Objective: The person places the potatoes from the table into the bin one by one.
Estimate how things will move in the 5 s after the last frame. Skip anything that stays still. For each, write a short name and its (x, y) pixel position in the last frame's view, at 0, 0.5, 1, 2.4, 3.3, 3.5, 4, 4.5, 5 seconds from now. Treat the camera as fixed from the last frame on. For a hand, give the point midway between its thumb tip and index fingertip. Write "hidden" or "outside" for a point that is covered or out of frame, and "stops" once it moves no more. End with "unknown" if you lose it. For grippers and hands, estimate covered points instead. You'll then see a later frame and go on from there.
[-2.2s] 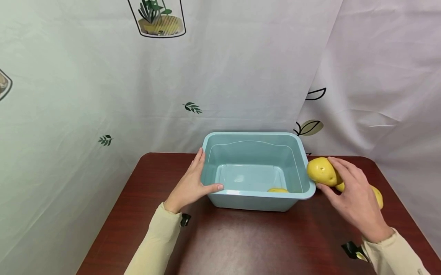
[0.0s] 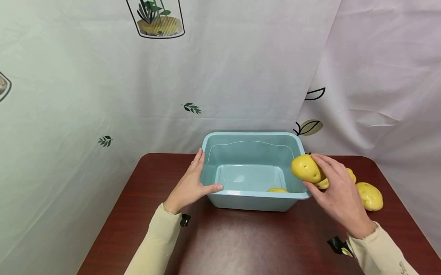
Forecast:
small yellow potato: (307, 169) (302, 168) (297, 168) (288, 169) (285, 169) (285, 169) (284, 169) (278, 171) (278, 171)
right hand: (307, 172) (301, 172) (297, 172) (287, 172) (284, 173) (284, 173) (282, 174) (284, 174) (288, 173)

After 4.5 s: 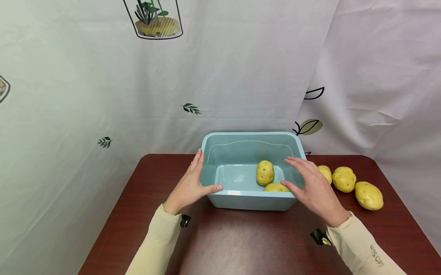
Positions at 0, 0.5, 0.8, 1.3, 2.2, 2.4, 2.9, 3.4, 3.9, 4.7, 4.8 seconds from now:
right hand: (283, 174) (287, 173) (289, 172) (296, 171) (308, 172) (311, 172) (318, 173) (324, 175) (331, 177) (344, 180) (345, 181)

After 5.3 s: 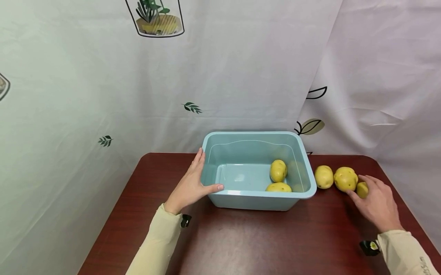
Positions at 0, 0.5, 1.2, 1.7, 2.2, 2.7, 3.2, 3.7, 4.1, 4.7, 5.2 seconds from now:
right hand: (356, 185) (361, 187) (367, 189) (368, 191) (369, 190) (369, 189) (371, 188) (371, 187) (373, 187) (370, 183) (368, 178)

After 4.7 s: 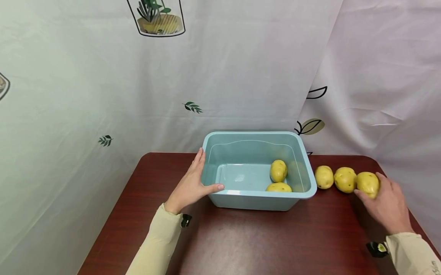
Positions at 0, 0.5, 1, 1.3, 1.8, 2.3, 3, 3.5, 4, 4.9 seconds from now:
large yellow potato: (368, 185) (366, 181) (362, 177) (359, 176) (354, 174) (350, 171) (346, 170) (343, 169) (339, 168) (333, 166)
right hand: (370, 183) (368, 178) (362, 175) (361, 174) (355, 171) (350, 168) (344, 167) (341, 166) (336, 166) (331, 165)

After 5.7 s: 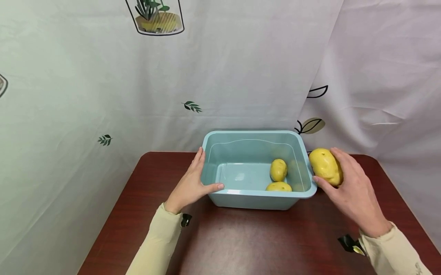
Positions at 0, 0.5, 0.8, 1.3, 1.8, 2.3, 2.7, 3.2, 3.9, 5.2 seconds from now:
large yellow potato: (326, 166) (321, 165) (315, 165) (308, 165) (300, 166) (294, 166) (290, 167) (288, 169) (286, 174) (280, 186)
right hand: (324, 165) (318, 165) (312, 165) (304, 165) (296, 167) (291, 167) (287, 168) (285, 169) (283, 170) (300, 167)

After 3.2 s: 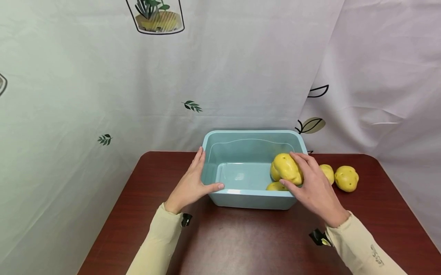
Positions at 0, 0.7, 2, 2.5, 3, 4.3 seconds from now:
large yellow potato: (288, 169) (287, 174) (280, 185) stops
right hand: (285, 169) (284, 170) (301, 167) (305, 166) (310, 166) (329, 168)

